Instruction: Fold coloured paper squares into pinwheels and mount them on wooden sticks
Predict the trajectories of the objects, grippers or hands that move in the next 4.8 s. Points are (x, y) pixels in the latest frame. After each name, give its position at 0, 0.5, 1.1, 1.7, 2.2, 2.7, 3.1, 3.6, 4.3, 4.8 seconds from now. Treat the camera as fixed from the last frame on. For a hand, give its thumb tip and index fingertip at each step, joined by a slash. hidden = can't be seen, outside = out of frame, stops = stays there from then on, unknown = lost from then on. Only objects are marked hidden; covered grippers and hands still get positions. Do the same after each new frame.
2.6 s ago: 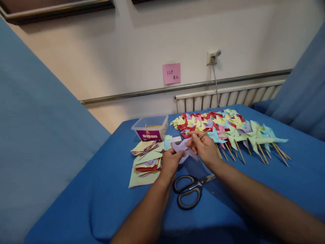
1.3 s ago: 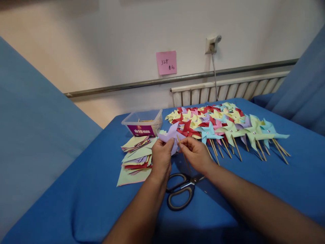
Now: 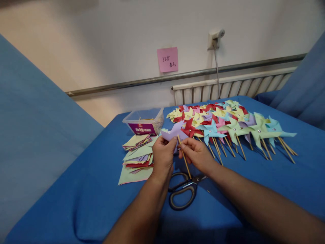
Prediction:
wooden stick: (184, 157) (184, 158) (183, 157) (186, 147) (188, 150) (185, 153) stops
right hand: (178, 144)/(181, 149) (177, 146)/(182, 149) (177, 146)/(182, 148) (184, 138)/(186, 143) (182, 141)/(183, 138) (181, 144)/(179, 139) (181, 144)/(180, 138) (181, 145)/(180, 138) (180, 145)/(181, 141) (180, 146)/(180, 142)

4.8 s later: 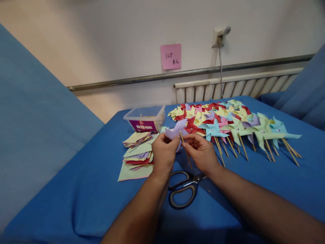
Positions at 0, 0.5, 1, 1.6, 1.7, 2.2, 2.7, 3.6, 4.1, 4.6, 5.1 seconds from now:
purple paper pinwheel: (177, 132) (177, 132) (178, 132) (179, 132) (179, 132) (179, 131) (181, 132) (185, 136) (184, 137) (176, 131) (175, 131)
wooden stick: (186, 150) (186, 151) (187, 151) (187, 151) (187, 151) (187, 149) (187, 151) (190, 159) (189, 161) (184, 150) (184, 140)
left hand: (180, 135)/(176, 137) (181, 135)/(176, 137) (181, 135)/(177, 137) (182, 136)/(178, 137) (183, 136)/(178, 137) (185, 138)/(178, 134) (186, 139)/(179, 135) (192, 142)/(184, 137) (191, 142)/(183, 138) (180, 134)/(172, 131) (180, 134)/(171, 131)
right hand: (181, 144)/(182, 140) (181, 144)/(182, 141) (181, 143)/(184, 143) (182, 144)/(187, 147) (182, 144)/(187, 147) (183, 142)/(186, 147) (191, 132)/(193, 127) (188, 135)/(191, 141) (186, 136)/(190, 142) (179, 146)/(183, 147) (181, 142)/(187, 145)

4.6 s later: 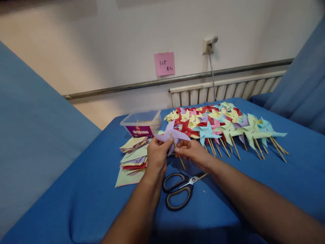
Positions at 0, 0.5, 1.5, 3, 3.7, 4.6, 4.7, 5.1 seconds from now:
purple paper pinwheel: (171, 135) (170, 135) (177, 128) (177, 142) stops
wooden stick: (179, 153) (179, 144) (185, 147) (174, 166) stops
left hand: (175, 138)/(168, 135) (174, 138)/(166, 135) (168, 135)/(163, 131) (179, 142)/(177, 139) (180, 142)/(179, 140) stops
right hand: (174, 150)/(178, 150) (176, 146)/(182, 148) (180, 139)/(181, 143) (182, 139)/(184, 142) (184, 138)/(182, 137) (180, 143)/(182, 141) (180, 143)/(182, 142) (184, 137)/(183, 142)

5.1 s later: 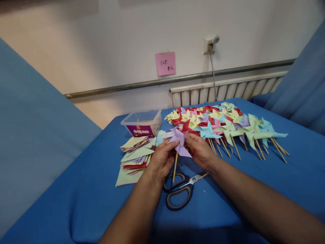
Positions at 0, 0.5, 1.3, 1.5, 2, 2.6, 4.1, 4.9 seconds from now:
purple paper pinwheel: (180, 142) (178, 140) (180, 142) (184, 140) (185, 139) (184, 139) (173, 140) (171, 136)
wooden stick: (176, 165) (174, 163) (176, 164) (183, 163) (187, 162) (191, 162) (182, 160) (183, 154)
left hand: (182, 143)/(181, 139) (181, 141)/(178, 137) (184, 142)/(180, 140) (186, 144)/(183, 141) (189, 145)/(185, 141) (191, 147)/(184, 141) (175, 138)/(172, 138) (175, 135)/(172, 134)
right hand: (185, 137)/(184, 142) (186, 135)/(186, 140) (181, 140)/(183, 133) (183, 138)/(184, 133) (184, 138)/(184, 133) (183, 138)/(183, 134) (176, 148)/(179, 144) (179, 138)/(178, 139)

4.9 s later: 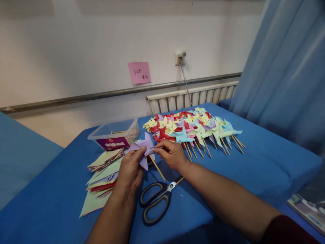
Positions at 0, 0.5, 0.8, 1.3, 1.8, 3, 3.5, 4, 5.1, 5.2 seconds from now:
purple paper pinwheel: (144, 149) (142, 147) (141, 146) (147, 149) (167, 144) stops
wooden stick: (156, 167) (152, 158) (151, 158) (154, 171) (174, 161) (177, 161) stops
left hand: (149, 148)/(147, 147) (144, 144)/(140, 144) (146, 145)/(142, 147) (150, 148)/(147, 150) (160, 152)/(157, 149) (146, 149)/(143, 147) (153, 153)/(152, 150) (111, 160)/(108, 165) (100, 166)/(103, 167) (101, 169)/(105, 171)
right hand: (154, 150)/(154, 151) (143, 168)/(148, 164) (147, 163)/(152, 164) (149, 168)/(152, 170) (173, 155)/(174, 161) (142, 166)/(139, 161) (143, 168)/(144, 167) (143, 173)/(144, 175) (139, 176)/(139, 178) (140, 177)/(139, 179)

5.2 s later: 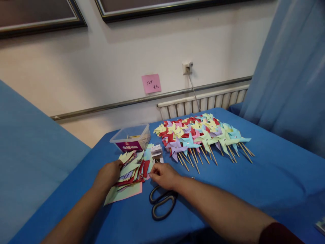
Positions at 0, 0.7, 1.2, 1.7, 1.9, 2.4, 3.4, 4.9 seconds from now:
yellow paper square: (126, 157) (125, 159) (123, 159) (123, 159) (123, 160) (144, 134) (155, 146) (149, 151)
left hand: (121, 166)/(123, 169) (121, 167)/(123, 171) (124, 166)/(123, 171) (119, 162)/(117, 163) (122, 164)/(122, 160) (148, 140)/(145, 139) (144, 147)/(154, 144) (153, 149)/(151, 144)
right hand: (151, 176)/(151, 177) (152, 180)/(152, 180) (152, 182)/(152, 183) (153, 182)/(152, 183) (152, 181)/(152, 183) (163, 149)/(161, 155) (164, 148)/(166, 150) (170, 154)/(166, 142)

